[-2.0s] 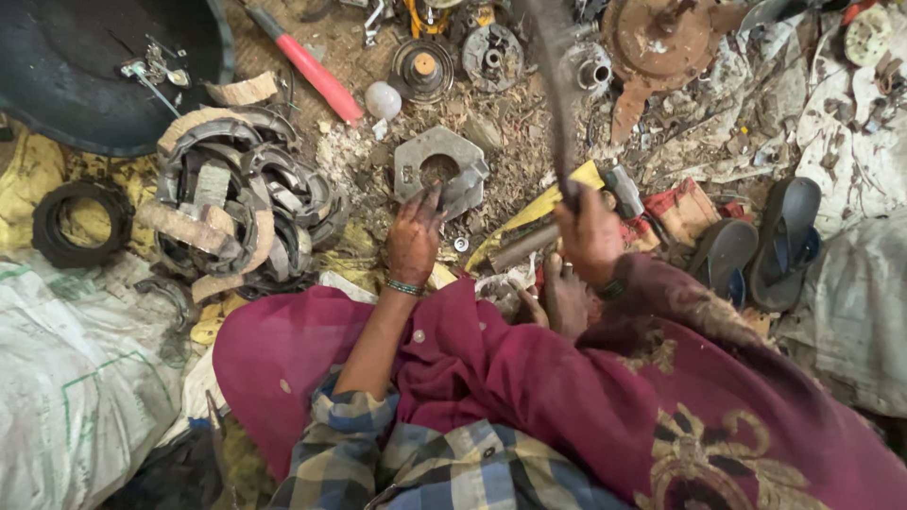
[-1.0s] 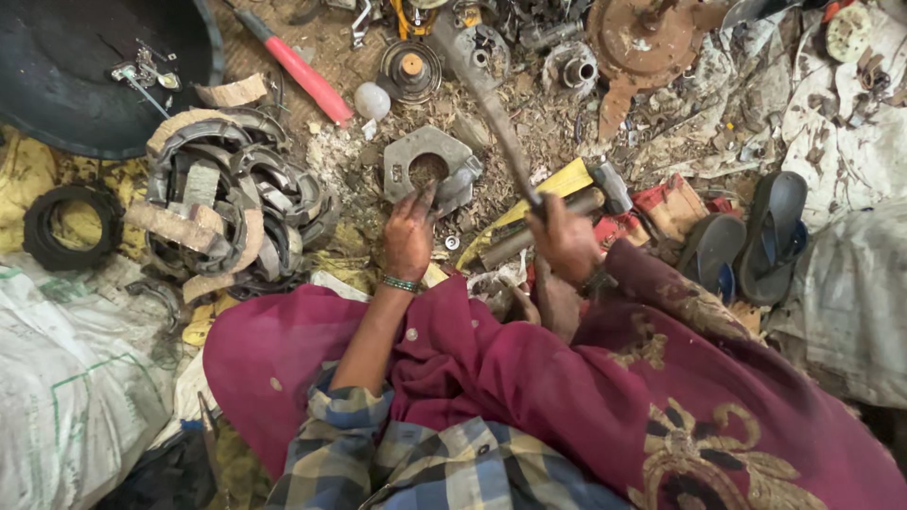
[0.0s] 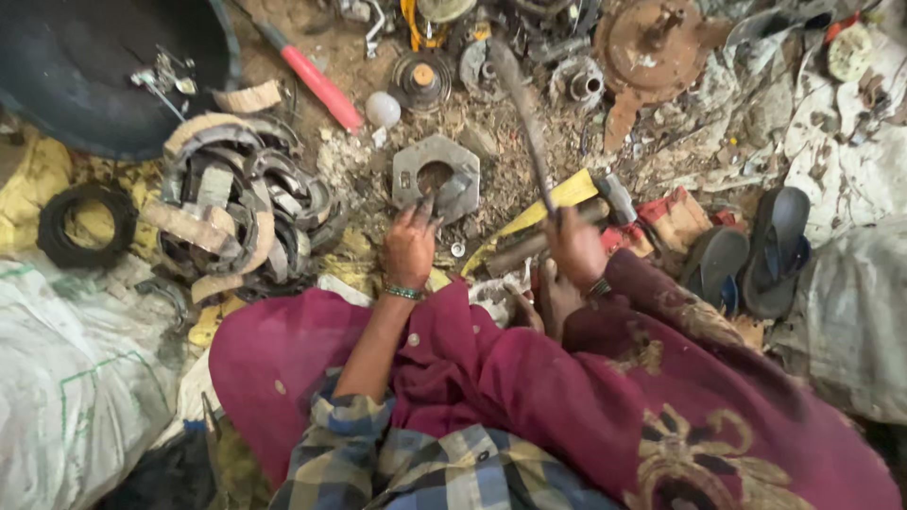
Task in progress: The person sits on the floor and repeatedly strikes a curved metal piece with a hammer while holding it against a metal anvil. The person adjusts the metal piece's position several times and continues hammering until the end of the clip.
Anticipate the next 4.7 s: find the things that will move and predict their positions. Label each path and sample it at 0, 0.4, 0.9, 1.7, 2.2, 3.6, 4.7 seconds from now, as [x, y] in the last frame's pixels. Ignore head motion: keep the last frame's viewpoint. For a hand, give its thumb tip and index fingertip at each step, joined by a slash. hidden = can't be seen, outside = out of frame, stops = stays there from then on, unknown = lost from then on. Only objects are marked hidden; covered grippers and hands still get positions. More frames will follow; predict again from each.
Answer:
long curved machete-like blade: [531, 135] [493, 194] [487, 183] [546, 109] [573, 103] [496, 169] [499, 154]
right hand: [547, 222]/[560, 215] [523, 234]/[529, 229] [522, 234]/[535, 226] [549, 216]/[560, 198] [564, 218]/[577, 202] [531, 241]/[539, 231] [531, 231]/[544, 226]

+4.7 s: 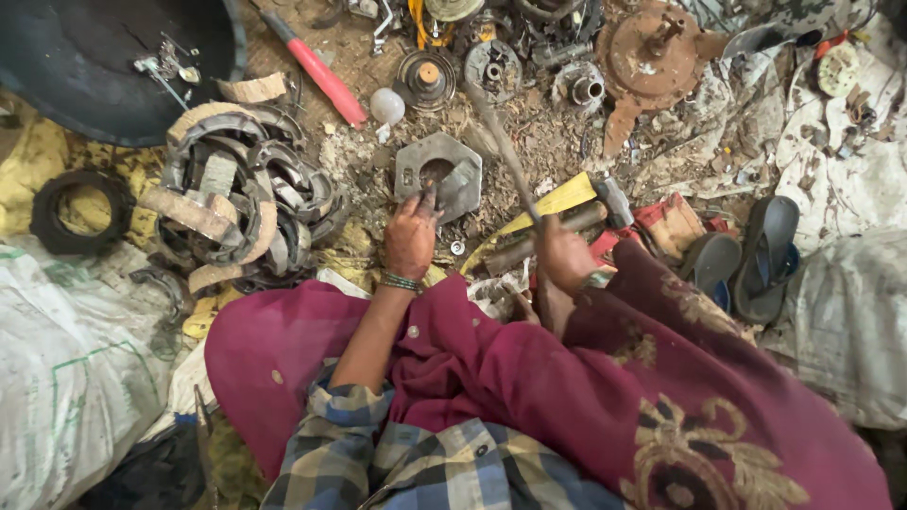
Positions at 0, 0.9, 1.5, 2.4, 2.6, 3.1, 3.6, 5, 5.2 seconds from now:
long curved machete-like blade: [506, 152] [470, 169] [514, 155] [513, 164] [533, 140] [505, 157] [484, 176] [484, 175] [521, 108]
right hand: [535, 230]/[548, 225] [527, 236]/[537, 224] [537, 220]/[550, 211] [537, 227]/[552, 214] [547, 220]/[563, 213] [532, 235]/[550, 225] [523, 242]/[537, 230] [527, 243]/[539, 232] [551, 218]/[565, 204]

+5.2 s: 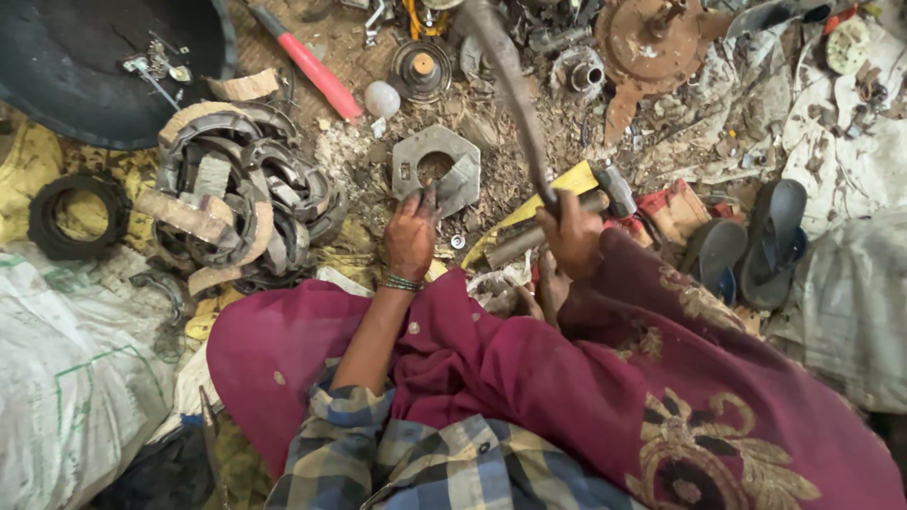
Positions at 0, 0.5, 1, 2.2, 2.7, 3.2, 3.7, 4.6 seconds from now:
long curved machete-like blade: [519, 106] [530, 106] [552, 110] [679, 147] [663, 101] [542, 143] [515, 182] [529, 181]
curved grey metal piece: [449, 183] [452, 187] [450, 185] [447, 182] [447, 184] [441, 180] [451, 164] [391, 143]
left hand: [438, 211]/[433, 181] [436, 215]/[435, 183] [432, 213]/[431, 188] [437, 213]/[430, 178] [434, 217]/[428, 182] [435, 212]/[421, 178] [463, 175]/[450, 146] [389, 130]/[371, 123]
right hand: [548, 217]/[562, 202] [547, 211]/[558, 205] [558, 215]/[568, 211] [559, 201]/[564, 194] [566, 199]/[579, 187] [548, 230]/[563, 216] [540, 252]/[553, 239] [548, 251]/[561, 240]

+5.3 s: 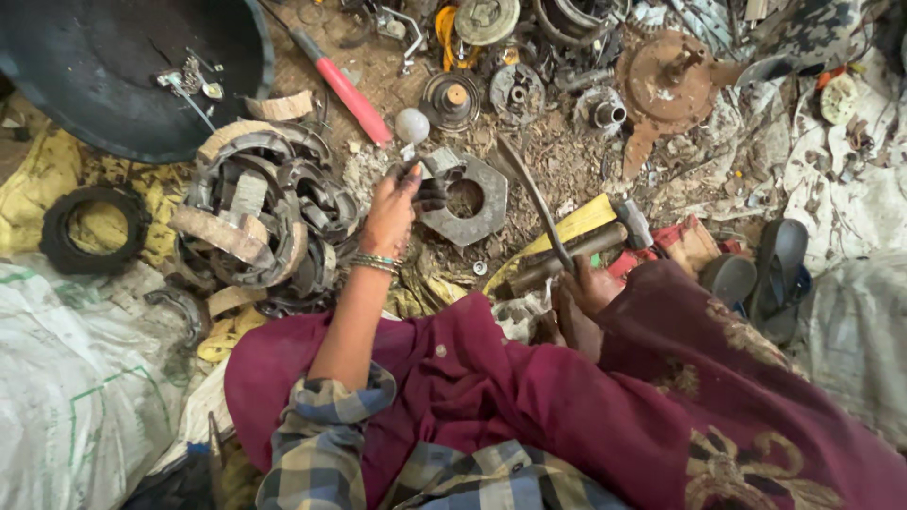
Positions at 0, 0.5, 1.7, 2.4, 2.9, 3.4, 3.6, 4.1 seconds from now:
long curved machete-like blade: [539, 203] [476, 176] [575, 122] [498, 161] [508, 167] [508, 166] [512, 136] [486, 144]
left hand: [418, 173]/[424, 169] [437, 180]/[436, 181] [439, 180]/[440, 182] [440, 179]/[442, 188] [436, 179]/[440, 187] [434, 181]/[435, 190] [433, 180]/[434, 190] [432, 179]/[423, 171]
right hand: [561, 274]/[573, 258] [525, 256]/[540, 239] [562, 242]/[575, 222] [533, 252]/[543, 245] [529, 239]/[537, 230] [532, 243]/[540, 234] [538, 231]/[553, 213] [529, 240]/[544, 217]

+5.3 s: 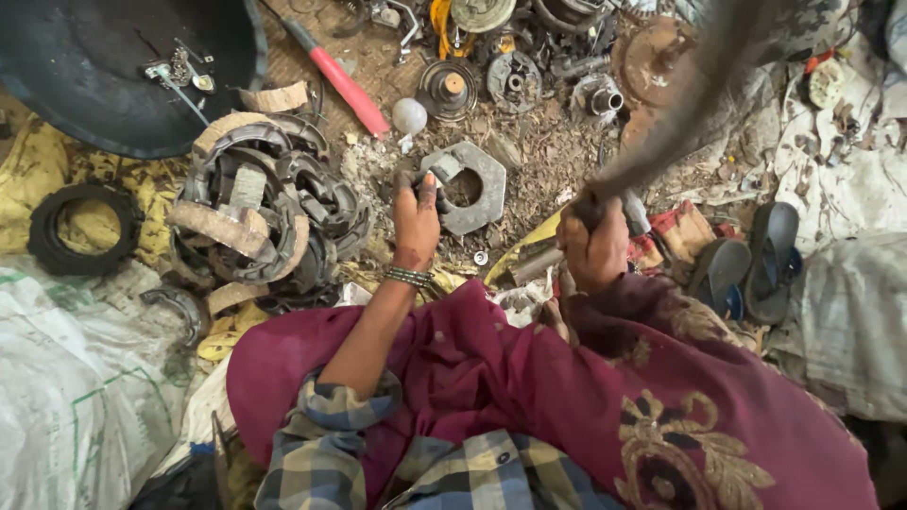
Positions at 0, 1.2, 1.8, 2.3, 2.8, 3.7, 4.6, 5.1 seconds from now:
long curved machete-like blade: [680, 116] [492, 160] [469, 172] [482, 166] [480, 172] [652, 158] [547, 100] [520, 109]
left hand: [430, 176]/[430, 183] [424, 184]/[420, 185] [422, 185]/[412, 182] [417, 184]/[407, 177] [415, 185]/[411, 189] [416, 185]/[405, 179] [418, 181]/[410, 184] [420, 184]/[412, 187]
right hand: [569, 225]/[581, 210] [518, 237]/[528, 227] [513, 237]/[527, 228] [521, 240]/[534, 222] [522, 239]/[534, 230] [537, 217]/[547, 209] [546, 214]/[553, 203] [536, 217]/[549, 205]

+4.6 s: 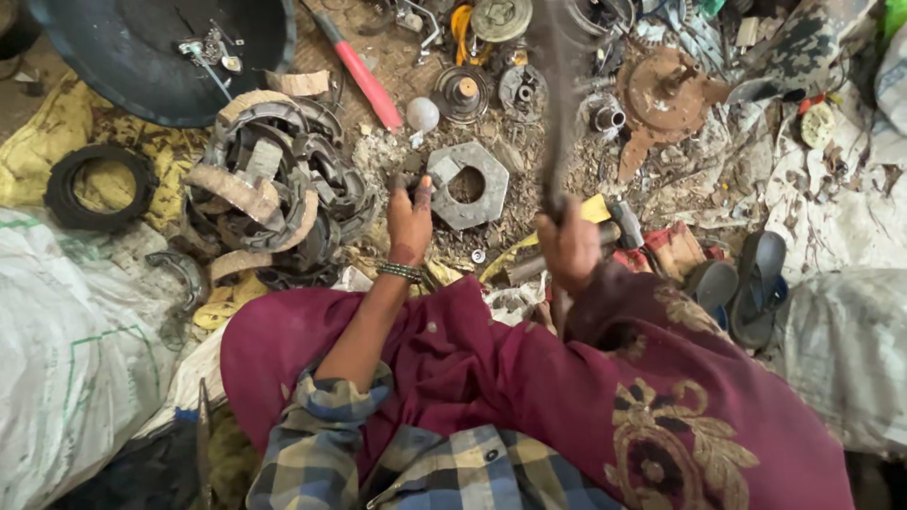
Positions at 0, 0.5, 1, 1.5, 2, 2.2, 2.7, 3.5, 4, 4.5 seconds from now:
long curved machete-like blade: [557, 113] [531, 119] [530, 119] [501, 124] [533, 134] [665, 107] [690, 107] [478, 172] [485, 167] [537, 155]
right hand: [547, 223]/[554, 212] [537, 224]/[550, 214] [539, 221]/[551, 213] [530, 229]/[547, 218] [534, 228]/[548, 220] [567, 219]/[571, 217] [576, 216]/[575, 215] [510, 238]/[523, 219] [526, 238]/[528, 227] [524, 233]/[541, 210]

